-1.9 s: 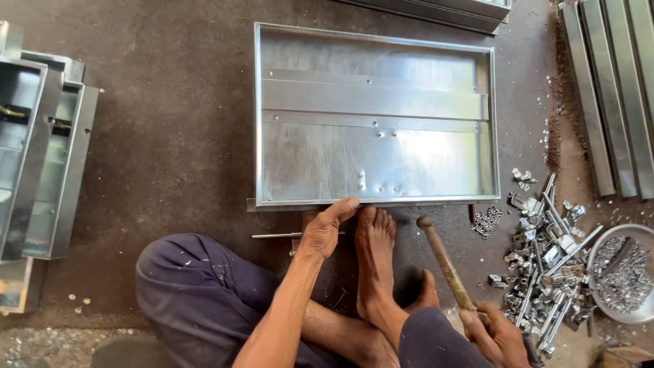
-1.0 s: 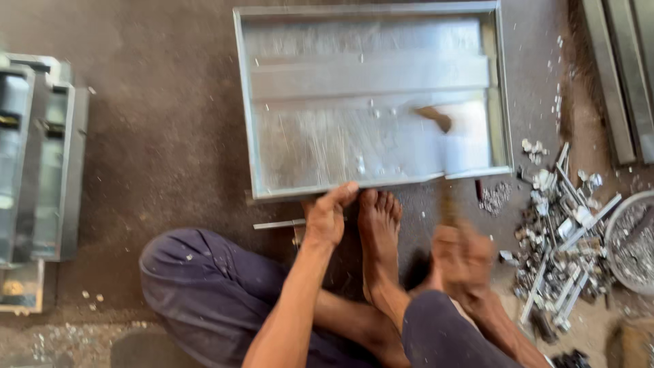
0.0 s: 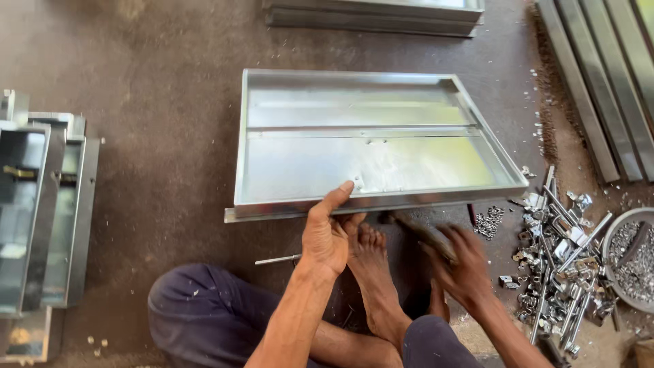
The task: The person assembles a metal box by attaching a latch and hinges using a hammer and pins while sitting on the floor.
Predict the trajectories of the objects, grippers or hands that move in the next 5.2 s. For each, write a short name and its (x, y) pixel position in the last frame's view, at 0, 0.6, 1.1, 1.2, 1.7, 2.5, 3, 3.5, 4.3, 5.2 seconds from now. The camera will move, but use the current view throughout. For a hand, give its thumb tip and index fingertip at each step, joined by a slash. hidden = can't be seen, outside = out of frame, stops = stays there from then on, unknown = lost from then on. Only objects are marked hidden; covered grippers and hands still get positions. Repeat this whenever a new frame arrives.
shiny sheet-metal door panel: (366, 138) (368, 124) (372, 135) (381, 124) (364, 122) (376, 112) (379, 115) (375, 113) outside (380, 146)
wooden-handled hammer: (427, 237) hidden hidden hidden (401, 214) (404, 209) (448, 181) (406, 217) (445, 255) (445, 255)
left hand: (345, 190)/(347, 190) (332, 165)/(331, 165) (336, 221)/(337, 213) (253, 158)/(251, 159) (301, 172)/(282, 177) (308, 169)/(283, 168) (311, 168)/(283, 164) (308, 168)/(284, 166) (366, 63)/(337, 61) (334, 268)/(331, 253)
right hand: (428, 251)/(439, 226) (346, 226)/(339, 211) (366, 198)/(370, 178) (369, 192)/(373, 173) (402, 216)/(414, 184) (428, 252)/(424, 254) (457, 243)/(456, 259) (450, 249)/(449, 254) (405, 257)/(408, 236) (549, 193)/(502, 184)

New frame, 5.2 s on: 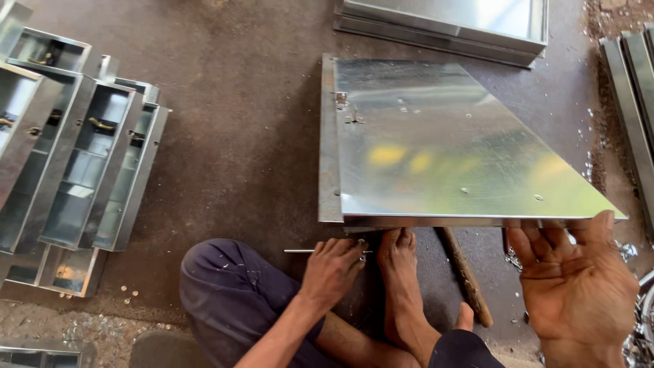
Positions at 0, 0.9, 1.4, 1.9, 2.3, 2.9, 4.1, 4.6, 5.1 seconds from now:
shiny sheet-metal door panel: (434, 148) (397, 165) (397, 165) (397, 165) (397, 165) (397, 165) (397, 165) (397, 165) (386, 168)
sliding latch bolt with hasp: (312, 250) (271, 172) (390, 172) (371, 156) (358, 154) (360, 152) (363, 152) (362, 152) (355, 144)
left hand: (360, 264)/(360, 250) (287, 161)/(286, 153) (426, 175)/(428, 172) (408, 152)/(408, 156) (374, 150)/(374, 142) (376, 150)/(373, 146) (374, 148)/(379, 141) (373, 152)/(379, 142) (331, 188)/(328, 147)
right hand: (614, 213)/(558, 200) (536, 231)/(541, 227) (536, 228)/(541, 227) (534, 208)/(528, 206) (440, 153)/(438, 151) (390, 139)/(382, 140) (385, 153)/(384, 146) (382, 155)/(388, 143) (388, 150)/(384, 138)

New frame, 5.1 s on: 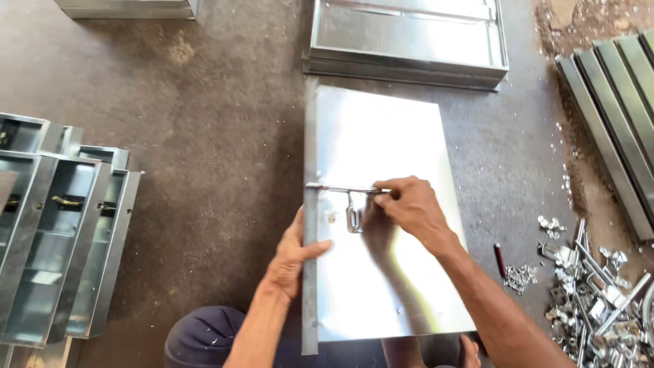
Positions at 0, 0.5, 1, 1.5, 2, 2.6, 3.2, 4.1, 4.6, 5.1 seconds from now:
shiny sheet-metal door panel: (383, 215) (536, 172) (379, 221) (365, 221) (330, 186) (339, 196) (342, 191) (349, 201) (360, 207) (385, 194)
wooden-handled hammer: (483, 324) (483, 324) (483, 324) (483, 324) (483, 324) (460, 290) (419, 259) (443, 259) (501, 225) (512, 219)
rectangular steel block: hidden (348, 304) (359, 281) (366, 267) (370, 257) hidden hidden hidden hidden hidden
sliding latch bolt with hasp: (350, 191) (385, 239) (421, 290) (411, 288) (364, 240) (375, 284) (377, 281) (379, 286) (395, 299) (404, 289)
left hand: (331, 247)/(324, 202) (499, 332)/(566, 233) (382, 356)/(383, 337) (340, 270)/(358, 246) (338, 202)/(349, 194) (332, 228)/(348, 221) (331, 224)/(348, 217) (332, 222)/(350, 214) (349, 235)/(370, 227) (362, 238)/(385, 229)
right hand: (382, 198)/(377, 187) (524, 225)/(502, 206) (430, 254)/(407, 256) (408, 265)/(393, 257) (360, 256)/(382, 231) (468, 300)/(484, 289) (452, 306)/(450, 309) (459, 284)/(451, 298) (467, 290)/(485, 277) (471, 278)/(493, 276)

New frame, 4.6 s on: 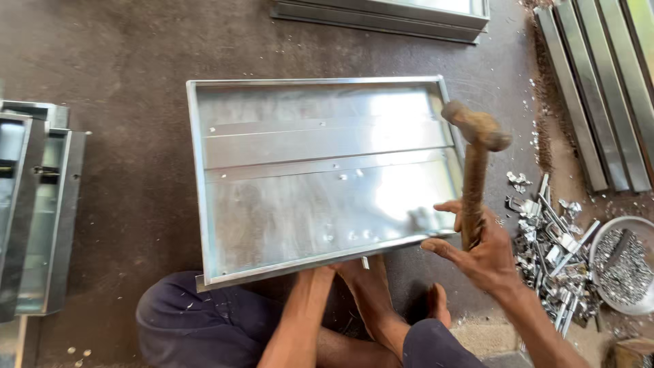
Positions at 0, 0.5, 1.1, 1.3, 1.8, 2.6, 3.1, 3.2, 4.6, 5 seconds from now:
shiny sheet-metal door panel: (327, 174) (350, 160) (354, 149) (355, 155) (357, 145) (355, 145) (354, 145) (345, 135) outside outside
wooden-handled hammer: (473, 184) (473, 179) (472, 170) (464, 175) (426, 190) (409, 196) (447, 286) (448, 276) (423, 242) (423, 242)
sliding latch bolt with hasp: (365, 263) (373, 252) (376, 242) (378, 248) (387, 239) (387, 239) (387, 239) (395, 228) hidden hidden
left hand: (316, 204)/(338, 194) (330, 205)/(353, 195) (332, 210)/(354, 196) (404, 272)/(405, 240) (342, 234)/(382, 189) (347, 226)/(385, 182) (345, 236)/(375, 197) (365, 227)/(377, 210) (436, 191)/(454, 154) (439, 194)/(454, 157)
right hand: (433, 249)/(449, 235) (437, 237)/(456, 234) (436, 231)/(455, 225) (432, 227)/(446, 215) (440, 240)/(430, 245) (433, 236)/(442, 250) (465, 314)/(467, 318) (463, 309)/(474, 306) outside (635, 100)/outside

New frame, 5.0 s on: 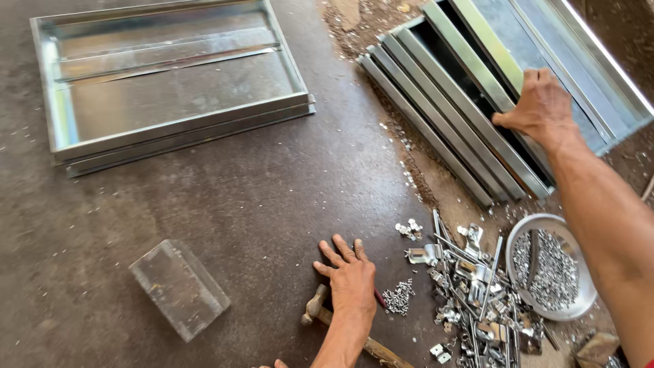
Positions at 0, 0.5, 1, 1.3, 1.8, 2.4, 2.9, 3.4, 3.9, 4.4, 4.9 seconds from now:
shiny sheet-metal door panel: (557, 66) (550, 80) outside stops
wooden-handled hammer: (368, 344) (368, 344) (368, 344) (368, 344) (368, 344) (368, 344) (368, 344) (368, 344) (368, 344) (398, 340) outside
rectangular steel block: (180, 289) (180, 289) (180, 289) (200, 284) (248, 333) hidden hidden hidden hidden hidden hidden
shiny sheet-metal door panel: (169, 70) (169, 70) (169, 70) (203, 79) (282, 18) (234, 333) (234, 317) (221, 303) stops
left hand: (354, 286)/(355, 239) (358, 274)/(359, 237) (333, 280)/(307, 244) (219, 312)/(139, 302) outside/(234, 322) outside outside (415, 361)/(407, 330) (425, 339)/(428, 322) (389, 336)/(385, 329) (419, 319)/(417, 315)
right hand: (493, 120)/(528, 79) (501, 129)/(527, 103) (294, 153)/(287, 130) (202, 165)/(203, 130) (268, 361)/(267, 353) (301, 363)/(300, 350) (337, 315)/(344, 326) (452, 304)/(456, 301) (467, 335)/(481, 316) outside/(423, 345) outside

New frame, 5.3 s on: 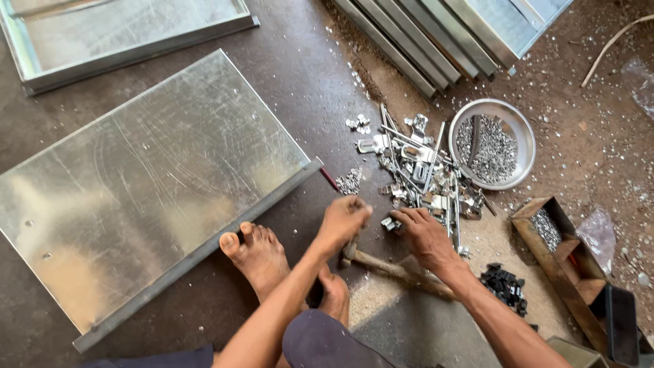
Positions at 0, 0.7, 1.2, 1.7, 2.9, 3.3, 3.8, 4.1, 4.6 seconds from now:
sliding latch bolt with hasp: hidden hidden hidden (451, 170) (225, 185) (238, 185) (247, 242) (223, 291) (226, 266)
small metal guide bracket: hidden hidden hidden (136, 266) (162, 226) (176, 219) (249, 284) (230, 328) (224, 302)
small metal guide bracket: hidden hidden hidden (163, 245) hidden hidden (179, 231) (176, 219) (209, 250)
small metal latch bracket: hidden hidden (272, 215) (135, 228) stops
left hand: (370, 209)/(368, 214) (361, 218)/(363, 224) (293, 211)/(285, 210) (123, 255)/(118, 244) (147, 218)/(162, 218) (163, 214)/(175, 217) (192, 236)/(181, 222) (159, 218)/(165, 212) (190, 253)/(193, 237)
right hand: (411, 228)/(396, 210) (398, 199)/(402, 188) (412, 165)/(422, 145) (477, 147)/(480, 131) (232, 217)/(232, 224) (247, 217)/(247, 228) (273, 236)/(268, 248) (253, 278)/(254, 288) (256, 258)/(255, 272)

